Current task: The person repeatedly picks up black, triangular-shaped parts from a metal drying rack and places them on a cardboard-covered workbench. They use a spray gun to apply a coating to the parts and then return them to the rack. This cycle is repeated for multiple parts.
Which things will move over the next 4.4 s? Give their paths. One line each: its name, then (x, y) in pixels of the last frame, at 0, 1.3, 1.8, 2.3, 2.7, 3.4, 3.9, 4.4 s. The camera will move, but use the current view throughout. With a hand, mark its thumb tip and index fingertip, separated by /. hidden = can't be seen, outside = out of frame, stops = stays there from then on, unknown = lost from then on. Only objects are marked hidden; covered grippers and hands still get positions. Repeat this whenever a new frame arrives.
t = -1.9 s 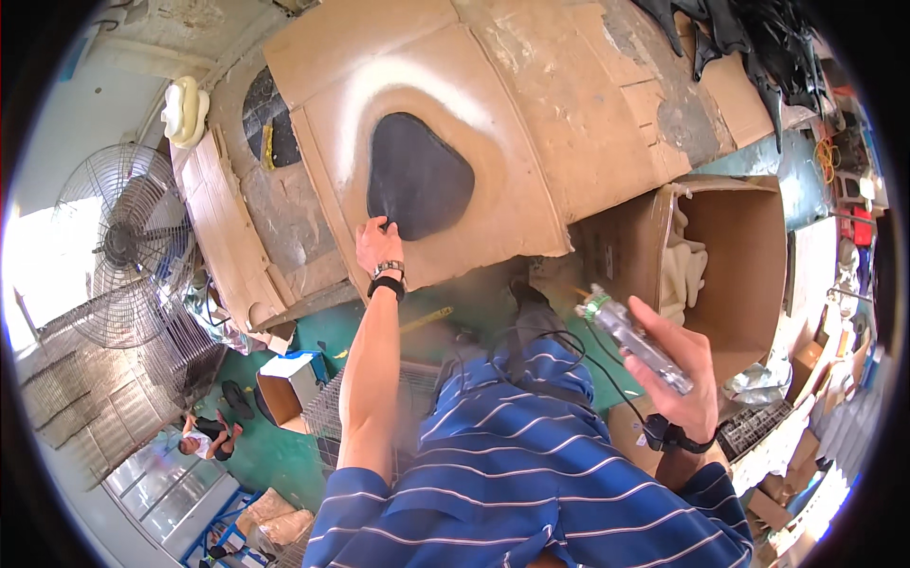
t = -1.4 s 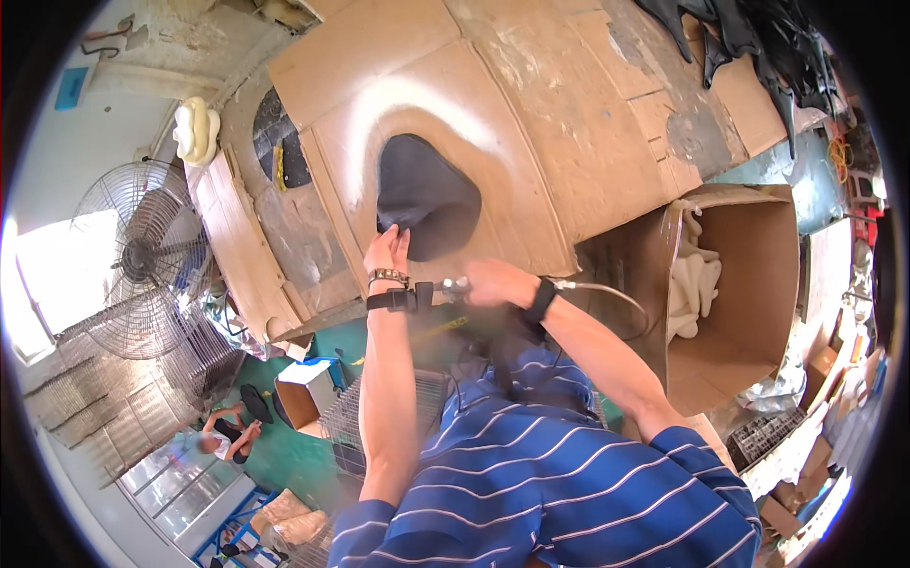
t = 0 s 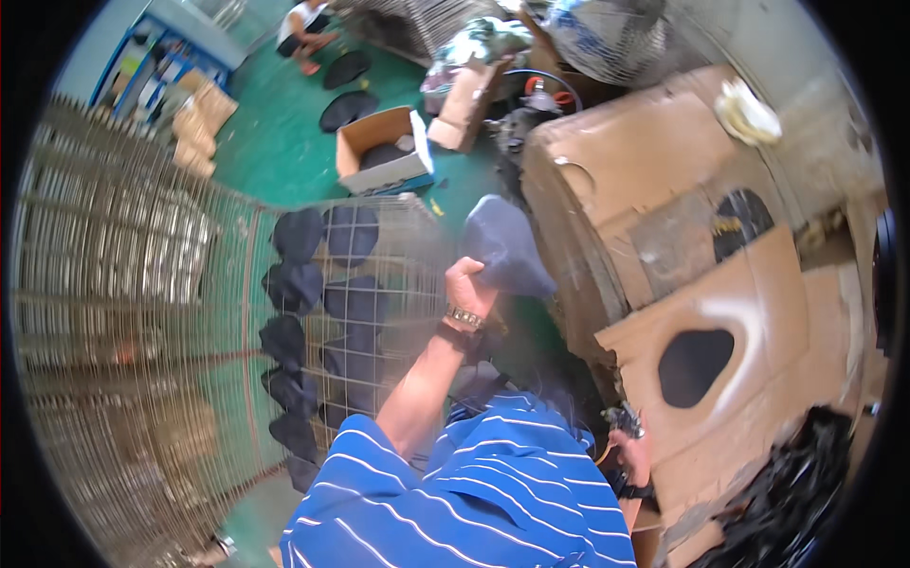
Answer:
metal spray gun: (623, 423) (598, 411) (643, 477) (671, 529) (651, 525) (643, 535) (655, 541) (649, 551)
black triangular fabric piece: (503, 248) (361, 233) stops
left hand: (477, 261)/(484, 252) (370, 255)/(363, 257) (479, 308)/(477, 301) (499, 323)/(501, 319) (494, 317)/(495, 316) (489, 321)/(490, 319) (518, 319)/(519, 314) (633, 328)/(635, 320)
right hand: (614, 436)/(641, 408) (585, 426)/(611, 394) (629, 482)/(661, 463) (658, 531)/(689, 525) (636, 534)/(672, 521) (633, 541)/(664, 530) (643, 545)/(673, 536) (640, 556)/(668, 545)

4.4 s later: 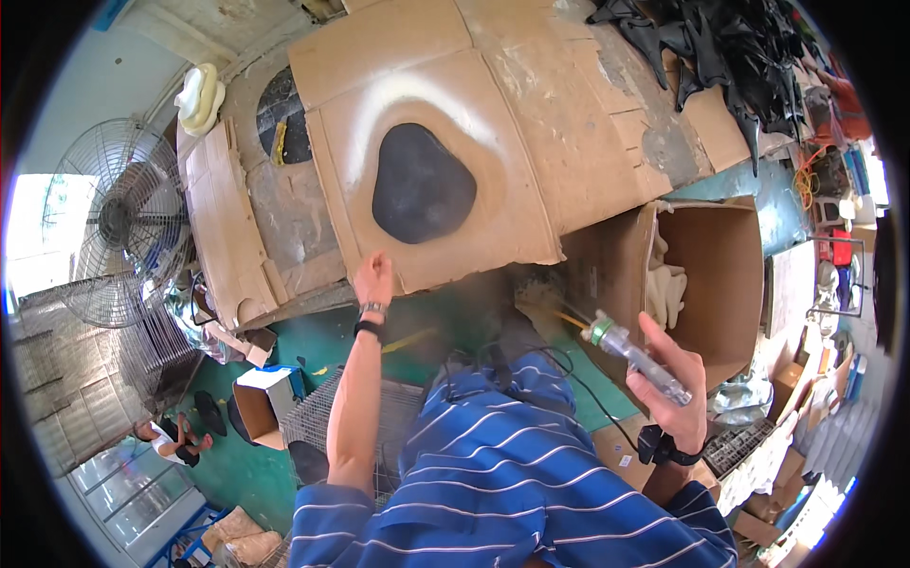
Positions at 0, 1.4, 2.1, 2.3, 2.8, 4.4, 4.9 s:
metal spray gun: (636, 361) (436, 251) (444, 222) (446, 223) (448, 239) (445, 327) (555, 355)
black triangular fabric piece: (421, 186) (415, 172) (276, 117) (240, 229) (314, 482) (358, 479) (352, 474)
left hand: (386, 261)/(381, 255) (390, 202)/(388, 203) (264, 146)/(259, 134) (263, 278)/(258, 265) (343, 475)/(332, 463) (390, 450)/(385, 464) (385, 376)/(383, 370)
right hand: (636, 375)/(648, 316) (454, 258)/(441, 216) (460, 238)/(459, 202) (460, 238)/(467, 197) (458, 258)/(445, 211) (460, 343)/(444, 290) (558, 379)/(563, 306)

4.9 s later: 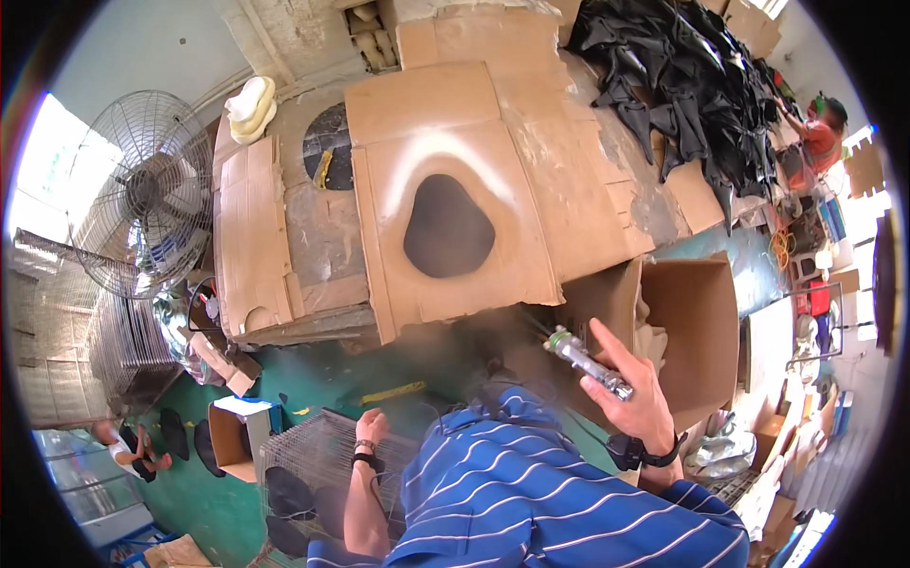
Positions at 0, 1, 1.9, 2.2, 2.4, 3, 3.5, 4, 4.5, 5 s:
metal spray gun: (587, 362) (604, 360) (637, 380) (644, 361) (608, 343) (502, 303) (469, 288) (463, 281) (472, 279) (477, 299)
black triangular fabric piece: (446, 230) (446, 230) (446, 230) (451, 228) (452, 227) (450, 230) (455, 224) (451, 167) (357, 224) (321, 464)
left hand: (382, 416)/(379, 411) (374, 407)/(374, 405) (400, 296)/(396, 290) (419, 263)/(411, 256) (420, 260)/(413, 254) (423, 253)/(407, 250) (437, 236)/(429, 240) (418, 170)/(422, 162) (332, 274)/(329, 254) (325, 484)/(315, 467)
right hand: (588, 386)/(596, 319) (606, 380)/(607, 332) (634, 397)/(640, 355) (640, 382)/(645, 338) (606, 364)/(609, 321) (513, 314)/(499, 296) (487, 296)/(474, 267) (481, 292)/(477, 264) (486, 291)/(480, 262) (486, 311)/(473, 273)

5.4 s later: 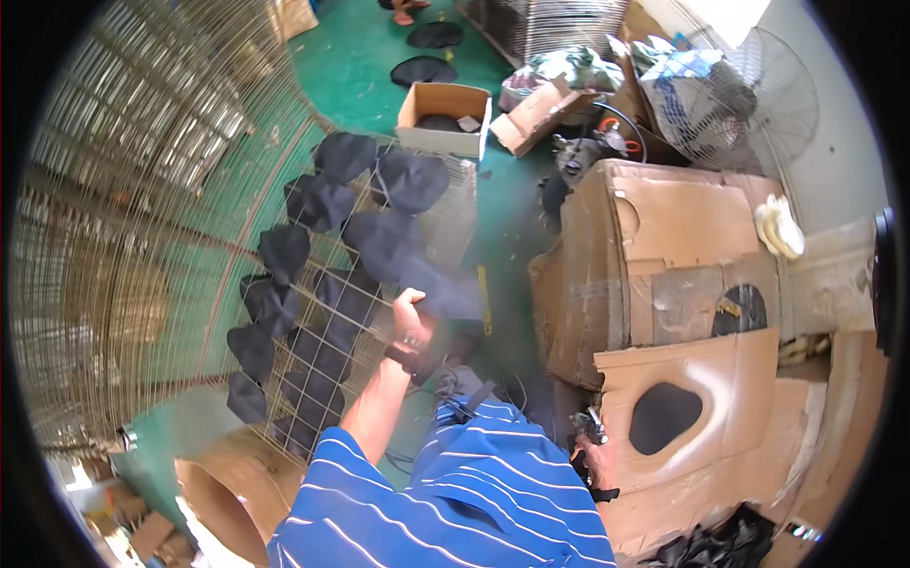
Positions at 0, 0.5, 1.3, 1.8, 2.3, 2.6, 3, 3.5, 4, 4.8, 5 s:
metal spray gun: (590, 426) (580, 400) (592, 433) (637, 523) (614, 536) (630, 543) (599, 550) (609, 560) (588, 567) (620, 439) (627, 411)
black triangular fabric piece: (431, 281) (343, 259) (347, 291) stops
left hand: (421, 289)/(426, 287) (328, 291)/(327, 288) (346, 322)/(332, 321) (488, 299)/(490, 295) (498, 309)/(500, 309) (491, 305)/(493, 306) (495, 306)/(493, 314) (508, 313)/(509, 320) (583, 349)/(586, 346) (664, 387)/(667, 380) (667, 383)/(666, 375)
right hand: (581, 440)/(593, 421) (573, 415)/(586, 388) (580, 445)/(603, 423) (628, 525)/(649, 523) (602, 538)/(630, 534) (619, 541)/(647, 543) (585, 553)/(615, 549) (593, 560)/(621, 557) outside/(603, 565) (612, 450)/(626, 438) (619, 424)/(634, 417)

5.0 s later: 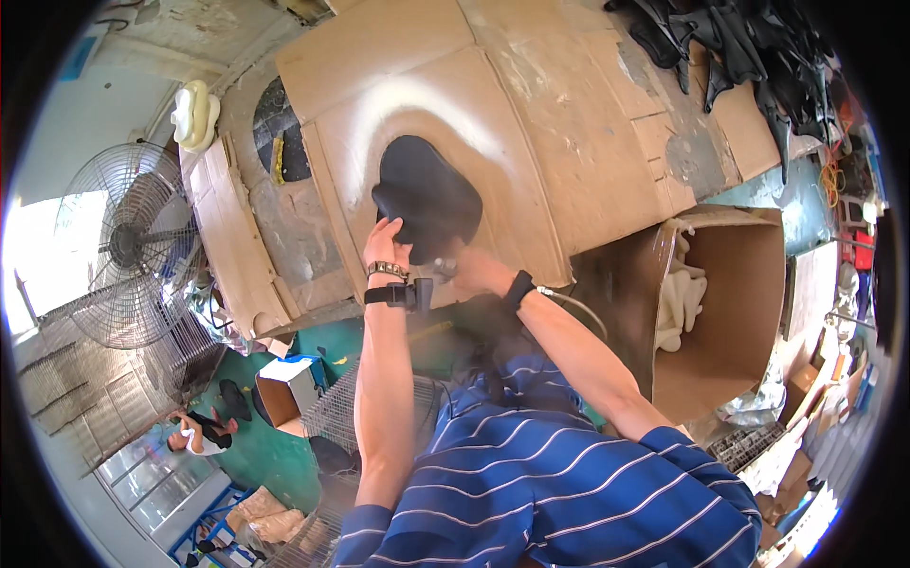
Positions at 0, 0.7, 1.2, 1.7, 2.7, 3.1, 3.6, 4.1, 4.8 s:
metal spray gun: (444, 267) (456, 246) (461, 303) (401, 358) (519, 384) (502, 397) (519, 411) (551, 402) (538, 342)
black triangular fabric piece: (425, 197) (255, 334) (361, 508) (478, 494) hidden hidden hidden hidden hidden
left hand: (396, 218)/(391, 213) (257, 359)/(253, 352) (386, 509)/(379, 502) (495, 485)/(502, 479) (378, 402)/(377, 397) (384, 371)/(385, 364) (391, 383)/(400, 378) (387, 348)/(386, 341) (391, 240)/(383, 234)
right hand: (461, 278)/(457, 241) (467, 266)/(455, 239) (477, 314)/(449, 287) (413, 366)/(394, 352) (518, 403)/(516, 363) (505, 411)/(502, 374) (526, 425)/(522, 388) (551, 418)/(554, 378) (537, 360)/(533, 318)

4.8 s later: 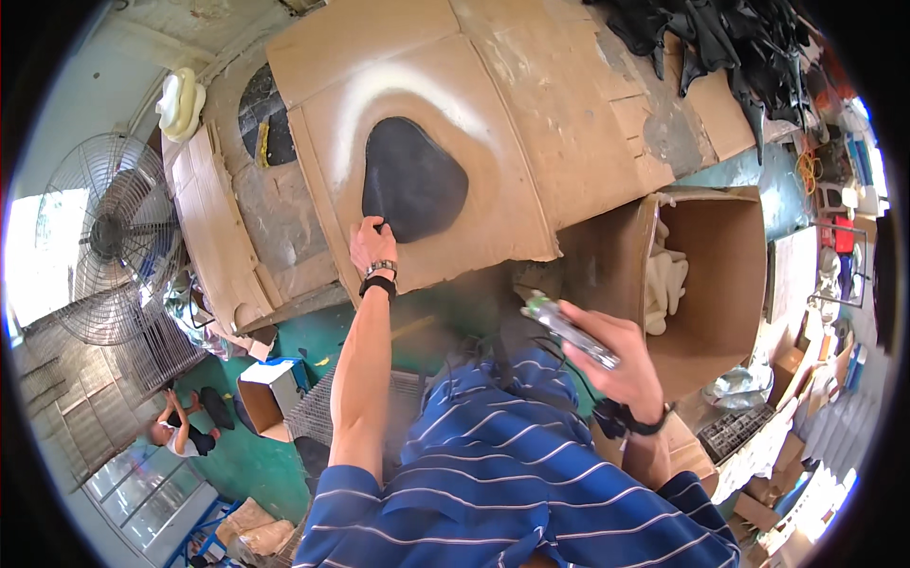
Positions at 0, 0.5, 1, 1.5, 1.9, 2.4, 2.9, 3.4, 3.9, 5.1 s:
metal spray gun: (570, 331) (426, 257) (429, 246) (441, 240) (439, 320) (402, 374) (407, 387) (419, 376) (532, 331) (538, 346)
black triangular fabric piece: (412, 180) (414, 169) (306, 140) (283, 471) (390, 548) (496, 519) (516, 473) hidden hidden hidden
left hand: (385, 228)/(376, 221) (384, 206)/(378, 201) (292, 206)/(293, 172) (322, 464)/(309, 449) (421, 533)/(410, 527) (523, 511)/(524, 512) (549, 465)/(549, 467) (473, 488)/(471, 495) (389, 405)/(386, 398) (380, 367)/(380, 361)
right hand: (569, 351)/(565, 304) (446, 260)/(434, 228) (447, 260)/(446, 223) (453, 257)/(432, 219) (453, 329)/(435, 313) (416, 381)/(401, 368) (420, 394)/(403, 381) (436, 384)/(400, 361) (531, 351)/(531, 301) (536, 364)/(545, 313)

